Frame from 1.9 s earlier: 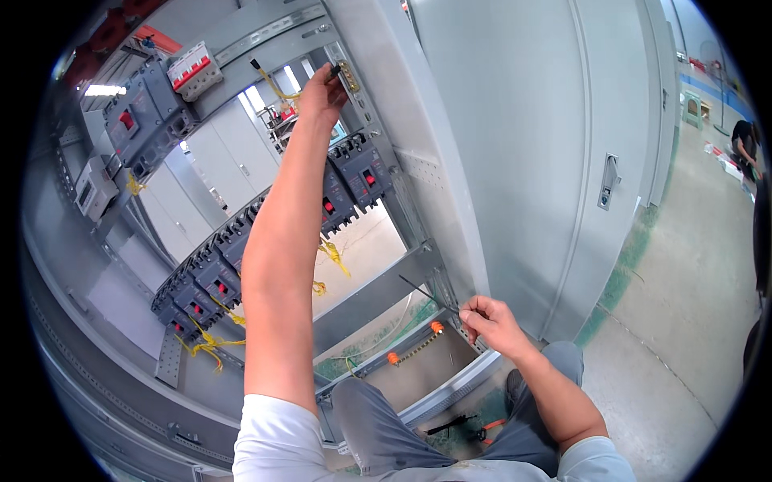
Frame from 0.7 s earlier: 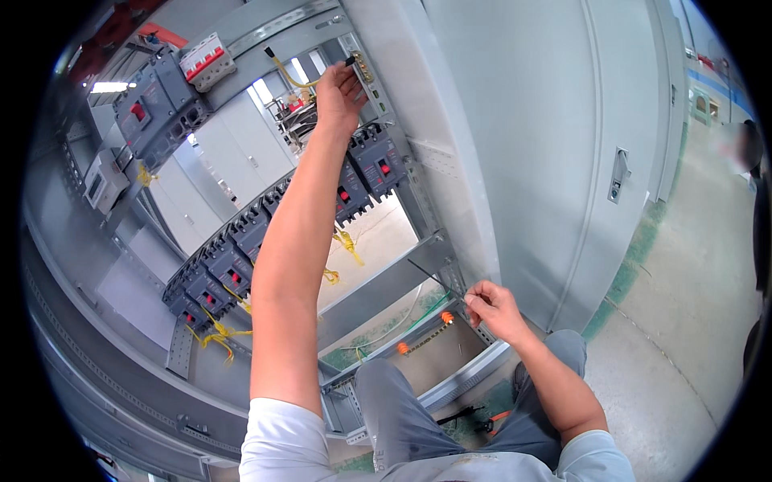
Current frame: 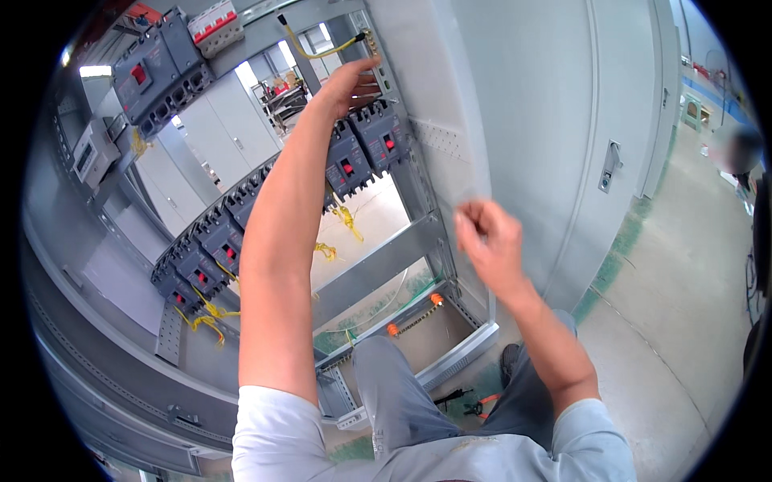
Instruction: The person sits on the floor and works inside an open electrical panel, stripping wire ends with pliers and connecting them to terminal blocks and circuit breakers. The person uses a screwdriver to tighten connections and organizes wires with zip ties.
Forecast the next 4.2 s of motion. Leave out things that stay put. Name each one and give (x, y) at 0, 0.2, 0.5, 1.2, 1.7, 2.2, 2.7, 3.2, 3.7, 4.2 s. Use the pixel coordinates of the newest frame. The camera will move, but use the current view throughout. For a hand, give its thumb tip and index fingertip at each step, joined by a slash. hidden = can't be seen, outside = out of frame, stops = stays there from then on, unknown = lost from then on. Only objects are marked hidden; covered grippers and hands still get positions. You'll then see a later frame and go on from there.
black zip tie: (415, 159) (405, 115) (405, 100) (399, 94) (390, 88) (382, 84) (383, 83) (384, 81) stops
left hand: (373, 63)/(375, 68) (381, 84)/(386, 76) (387, 92)/(389, 85) (384, 91)/(387, 79) (379, 93)/(374, 88) (361, 85)/(378, 79) (373, 76)/(376, 80) (374, 76)/(378, 79) (378, 79)/(379, 84) (380, 85)/(385, 79)
right hand: (460, 217)/(464, 217) (442, 139)/(443, 134) (434, 113)/(432, 111) (418, 109)/(420, 108) (402, 90)/(403, 86) (389, 87)/(389, 82) (392, 85)/(390, 80) (393, 85)/(391, 79) (388, 83)/(384, 77) (389, 79)/(385, 64)

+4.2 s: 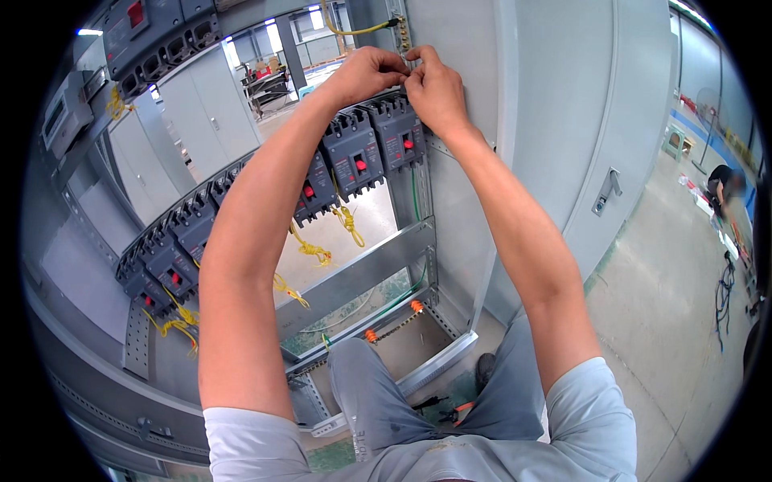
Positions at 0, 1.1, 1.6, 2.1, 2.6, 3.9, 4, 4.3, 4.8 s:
left hand: (400, 78)/(405, 72) (395, 81)/(392, 74) (391, 82)/(394, 74) (373, 79)/(379, 61) (447, 296)/(455, 275) (442, 410)/(442, 406) (441, 411)/(440, 407) (429, 342)/(429, 344) (405, 190)/(407, 190)
right hand: (414, 73)/(413, 56) (403, 82)/(406, 85) (405, 71)/(403, 81) (371, 74)/(372, 73) (443, 382)/(447, 380) (440, 397)/(439, 391) (439, 394)/(439, 389) (448, 300)/(444, 294) (446, 254)/(443, 247)

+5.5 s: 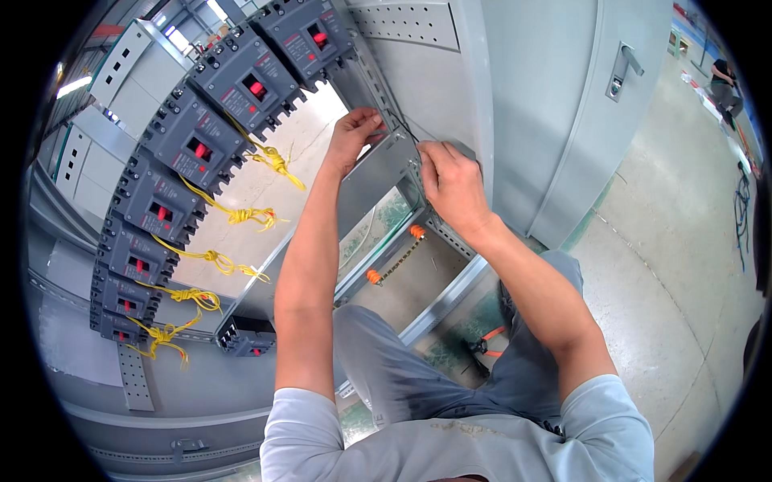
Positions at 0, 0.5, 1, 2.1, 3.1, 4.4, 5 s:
black zip tie: (407, 130) (403, 131) (398, 120) (386, 124) (387, 124) (387, 133) (387, 125)
green ground wire: (381, 124) (380, 123) (383, 121) (364, 95) (364, 95) (369, 101) hidden
left hand: (378, 117)/(381, 115) (379, 119)/(382, 111) (380, 120)/(386, 108) (377, 128)/(383, 128) (379, 129)/(382, 132) (371, 111)/(373, 112) (384, 138)/(376, 117)
right hand: (430, 159)/(426, 150) (421, 164)/(417, 155) (419, 141)/(414, 133) (397, 126)/(395, 117) (397, 128)/(394, 120) (392, 139)/(392, 140) (391, 137)/(392, 140)

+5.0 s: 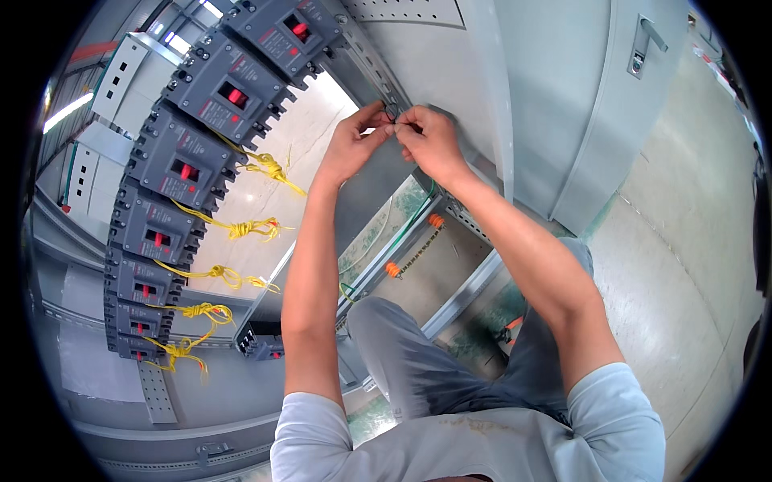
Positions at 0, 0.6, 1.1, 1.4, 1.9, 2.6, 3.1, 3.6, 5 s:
black zip tie: (392, 114) (389, 111) (383, 118) (389, 120) (387, 116) (383, 116) hidden hidden (418, 132)
left hand: (390, 129)/(380, 107) (384, 121)/(379, 107) (382, 111)/(381, 103) (385, 111)/(383, 105) (382, 112)/(382, 104) (380, 128)/(376, 115) (405, 260)/(403, 249) (417, 321)/(415, 308) (491, 350)/(497, 344)
right hand: (397, 127)/(399, 130) (395, 133)/(399, 134) (397, 127)/(397, 126) (412, 110)/(410, 113) (411, 112)/(411, 116) (400, 150)/(400, 162) (514, 320)/(518, 317) (505, 332)/(507, 328) (495, 353)/(499, 350)

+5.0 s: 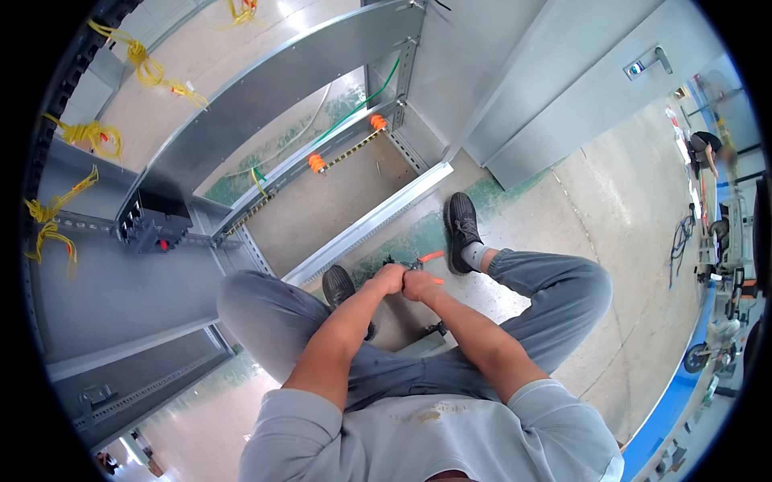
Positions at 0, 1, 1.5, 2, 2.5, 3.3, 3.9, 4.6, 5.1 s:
black zip tie: hidden (424, 150) (421, 133) (411, 131) (414, 121) (415, 115) (416, 115) (407, 110) (413, 107)
green ground wire: (381, 89) (381, 89) (385, 90) (388, 92) (389, 90) (390, 81) (392, 81) stops
left hand: (400, 282)/(406, 278) (387, 124)/(387, 116) (385, 99)/(388, 94) (386, 99)/(387, 100) (385, 102)/(390, 99) (386, 93)/(393, 92) (386, 96)/(393, 95) (387, 88)/(393, 86) (391, 87)/(393, 88)
right hand: (404, 287)/(408, 285) (435, 166)/(431, 174) (431, 161)/(425, 168) (422, 151)/(414, 159) (426, 141)/(416, 148) (432, 135)/(423, 140) (430, 133)/(421, 140) (428, 121)/(420, 130) (429, 124)/(421, 132)

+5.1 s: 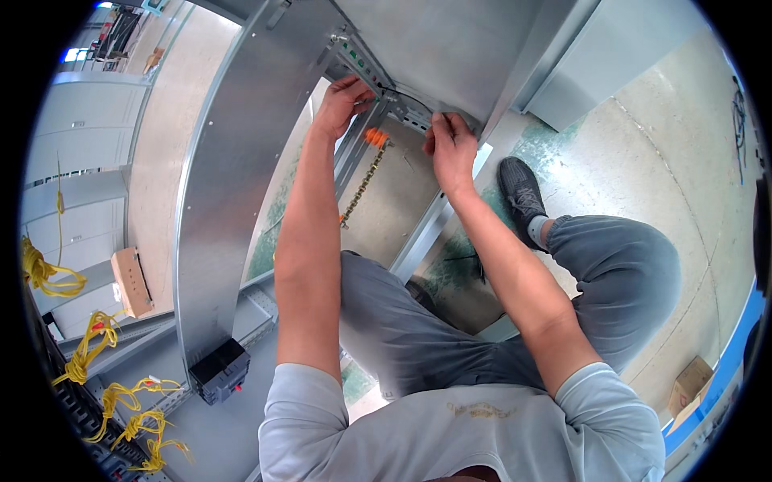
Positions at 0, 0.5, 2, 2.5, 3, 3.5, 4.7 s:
black zip tie: (407, 96) (386, 90) (384, 100) (384, 106) (386, 109) (384, 117) (381, 106)
left hand: (367, 81)/(372, 80) (361, 101)/(368, 94) (374, 106)/(378, 100) (376, 110)/(378, 104) (376, 106)/(377, 99) (373, 101)/(368, 95) (377, 114)/(377, 95)
right hand: (436, 114)/(431, 128) (391, 100)/(389, 109) (388, 100)/(387, 110) (391, 110)/(391, 107) (395, 122)/(399, 119) (395, 137)/(401, 139) (378, 111)/(377, 112)

